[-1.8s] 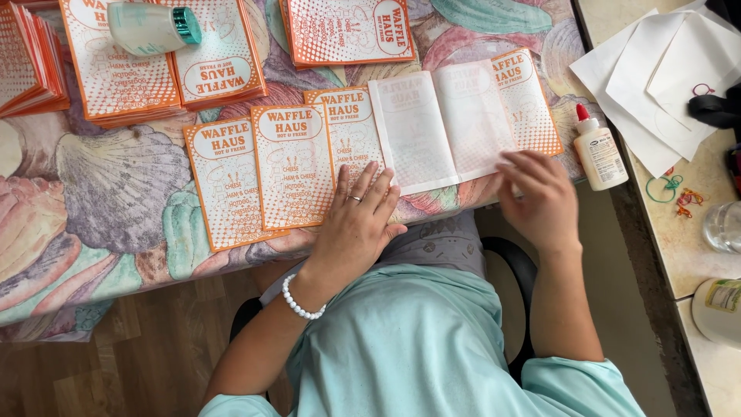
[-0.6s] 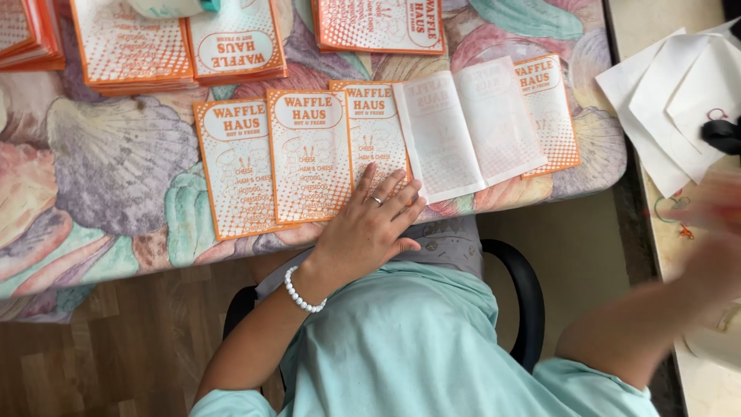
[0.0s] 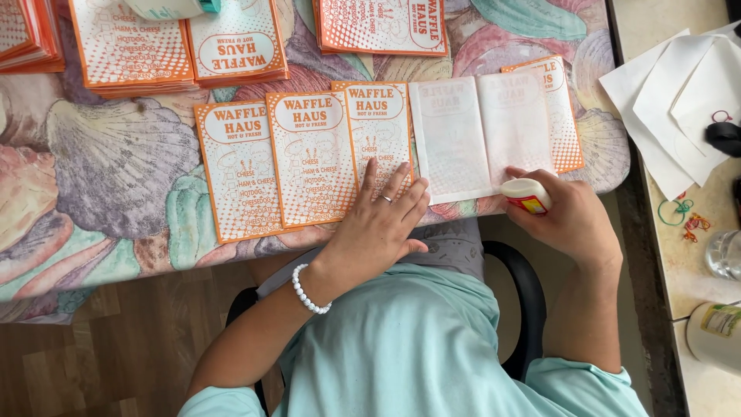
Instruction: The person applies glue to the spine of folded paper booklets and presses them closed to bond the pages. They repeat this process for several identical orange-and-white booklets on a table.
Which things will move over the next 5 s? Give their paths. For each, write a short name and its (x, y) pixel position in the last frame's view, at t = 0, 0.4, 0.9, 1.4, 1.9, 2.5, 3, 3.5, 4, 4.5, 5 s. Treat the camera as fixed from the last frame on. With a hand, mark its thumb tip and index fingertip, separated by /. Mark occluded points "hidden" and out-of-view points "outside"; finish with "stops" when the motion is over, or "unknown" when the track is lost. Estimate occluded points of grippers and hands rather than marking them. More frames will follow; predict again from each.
white glue bottle with red tip: (527, 196) (549, 194) (584, 191) (491, 184) (489, 187) (519, 188) (492, 187) (509, 187) (538, 182) (568, 179) (607, 178)
left hand: (426, 250)/(427, 194) (427, 247)/(423, 196) (434, 248)/(430, 202) (430, 240)/(430, 205) (427, 246)/(430, 207) (418, 247)/(427, 208) (418, 247)/(429, 205) (418, 246)/(429, 206) (414, 246)/(425, 206) stops
right hand: (511, 207)/(511, 176) (584, 201)/(606, 167) (567, 203)/(597, 165) (465, 183)/(500, 160) (461, 186)/(492, 159) (502, 173)/(532, 166) (475, 173)/(501, 162) (493, 170)/(521, 165) (524, 165)/(551, 167) (563, 160)/(588, 165) (607, 159)/(636, 162)

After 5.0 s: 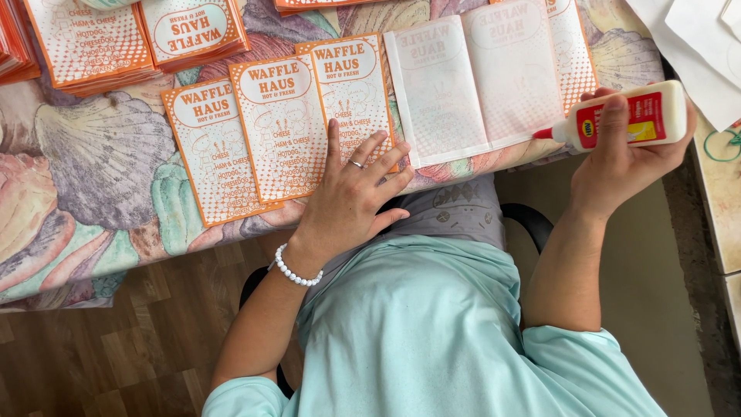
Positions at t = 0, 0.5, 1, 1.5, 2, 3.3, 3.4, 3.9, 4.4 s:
white glue bottle with red tip: (619, 120) (663, 120) (526, 126) (466, 119) (459, 103) (451, 28) (451, 22) (441, 0) outside
orange-and-white Waffle Haus paper booklet: (475, 81) (476, 85) (473, 87) (473, 85) (475, 95) (464, 106) (467, 105) (459, 105) (472, 106)
left hand: (404, 216)/(411, 173) (406, 215)/(410, 173) (407, 214)/(415, 174) (409, 209)/(418, 174) (413, 214)/(419, 182) (414, 210)/(420, 182) (414, 214)/(421, 183) (403, 196)/(416, 185) (418, 228)/(419, 192)
right hand: (618, 97)/(657, 95) (672, 95)/(710, 100) (516, 107)/(536, 95) (450, 107)/(481, 95) (447, 87)/(480, 77) (436, 10)/(461, 4) (436, 3)/outside outside outside

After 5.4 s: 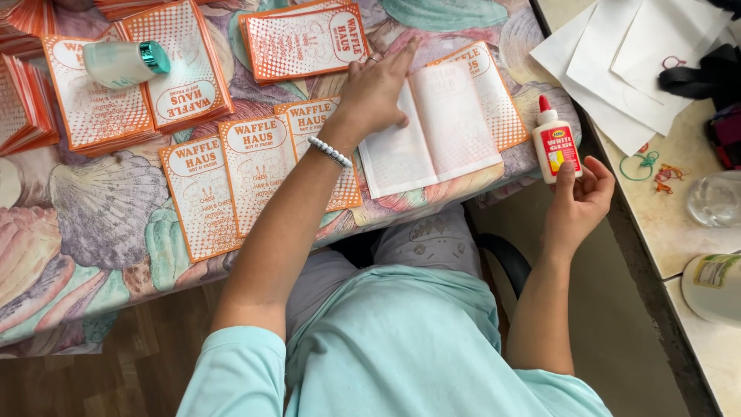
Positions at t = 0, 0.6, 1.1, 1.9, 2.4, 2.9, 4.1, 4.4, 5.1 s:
white glue bottle with red tip: (556, 145) (561, 123) stops
orange-and-white Waffle Haus paper booklet: (424, 127) (440, 148) (444, 254) (424, 237) (438, 214) (435, 219) (419, 180) (415, 173) (415, 170)
left hand: (406, 126)/(417, 35) (426, 125)/(423, 112) (368, 219)/(389, 220) (406, 231)/(410, 231) (412, 220)/(403, 183) (400, 209)/(401, 205) (399, 212)/(380, 154) (398, 214)/(382, 149) (397, 213)/(384, 147)
right hand: (572, 163)/(586, 163) (630, 186)/(638, 181) (493, 197)/(476, 156) (426, 252)/(411, 216) (465, 208)/(532, 151) (475, 207)/(549, 154) (408, 119)/(404, 98) (405, 122)/(417, 66) (431, 122)/(422, 76)

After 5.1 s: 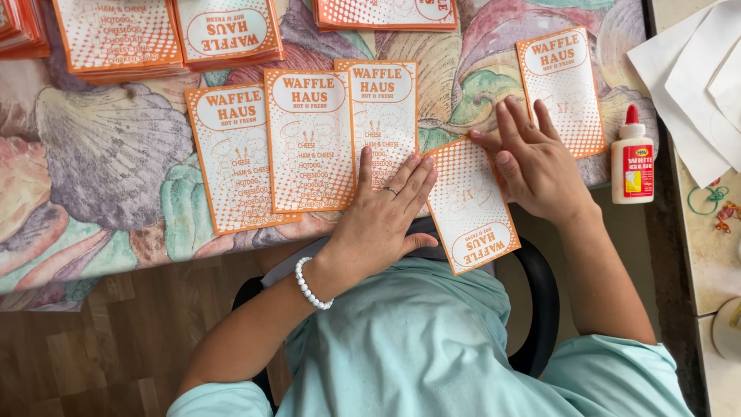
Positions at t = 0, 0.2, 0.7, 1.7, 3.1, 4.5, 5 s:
orange-and-white Waffle Haus paper booklet: (469, 204) (468, 206) (469, 207) (467, 202) (482, 247) (462, 186) (462, 185)
left hand: (441, 245)/(438, 171) (442, 247)/(437, 173) (443, 254)/(429, 185) (443, 251)/(426, 186) (413, 229)/(412, 224) (434, 242)/(418, 182) (431, 239)/(420, 179)
right hand: (498, 155)/(499, 102) (515, 154)/(523, 95) (503, 165)/(507, 112) (567, 161)/(566, 134) (535, 224)/(620, 177) (434, 195)/(438, 140) (483, 175)/(477, 121)

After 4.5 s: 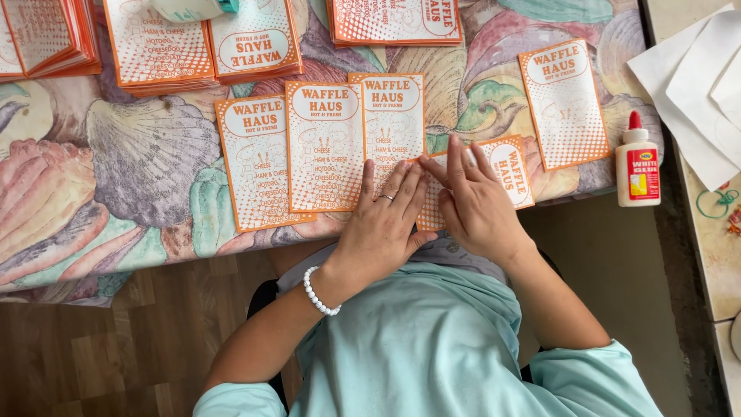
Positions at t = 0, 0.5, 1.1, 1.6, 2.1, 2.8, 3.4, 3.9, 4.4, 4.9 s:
orange-and-white Waffle Haus paper booklet: (469, 183) (470, 183) (474, 182) (474, 180) (472, 183) (472, 184) (472, 193) (583, 127) (591, 77) (572, 88)
orange-and-white Waffle Haus paper booklet: (391, 130) (391, 130) (391, 130) (391, 130) (391, 130) (391, 130) (400, 138) (490, 150) (464, 139) (442, 129)
left hand: (442, 237)/(426, 181) (439, 233)/(428, 177) (439, 237)/(428, 176) (441, 231)/(431, 174) (440, 234)/(430, 177) (439, 237)/(429, 179) (435, 235)/(429, 204) (426, 230)/(425, 192) (467, 242)/(454, 198) (510, 215)/(517, 176)
right hand: (442, 192)/(445, 138) (490, 174)/(482, 122) (542, 167)/(545, 120) (466, 192)/(462, 144) (547, 160)/(546, 113) (537, 170)/(520, 129) (513, 219)/(503, 222) (619, 136)/(613, 117) (634, 75)/(636, 47) (596, 100)/(617, 71)

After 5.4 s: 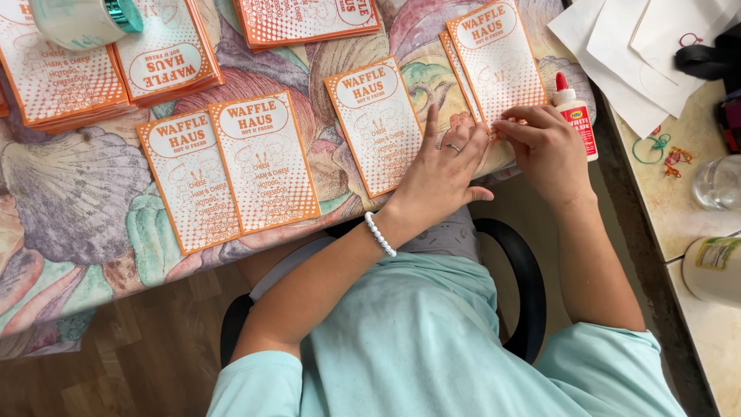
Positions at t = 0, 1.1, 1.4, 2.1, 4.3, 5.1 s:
white glue bottle with red tip: (574, 123) (578, 130) (597, 144) (470, 252) hidden (442, 173)
orange-and-white Waffle Haus paper booklet: (377, 126) (388, 133) (396, 140) (403, 146) (403, 126) (411, 125)
left hand: (499, 200)/(485, 136) (421, 209)/(417, 170) (414, 192)/(414, 199) (412, 199)/(400, 192) (377, 243)/(366, 200) (375, 237)/(370, 210)
right hand: (504, 132)/(496, 127) (562, 160)/(592, 120) (584, 167)/(591, 136) (447, 276)/(451, 234) unknown

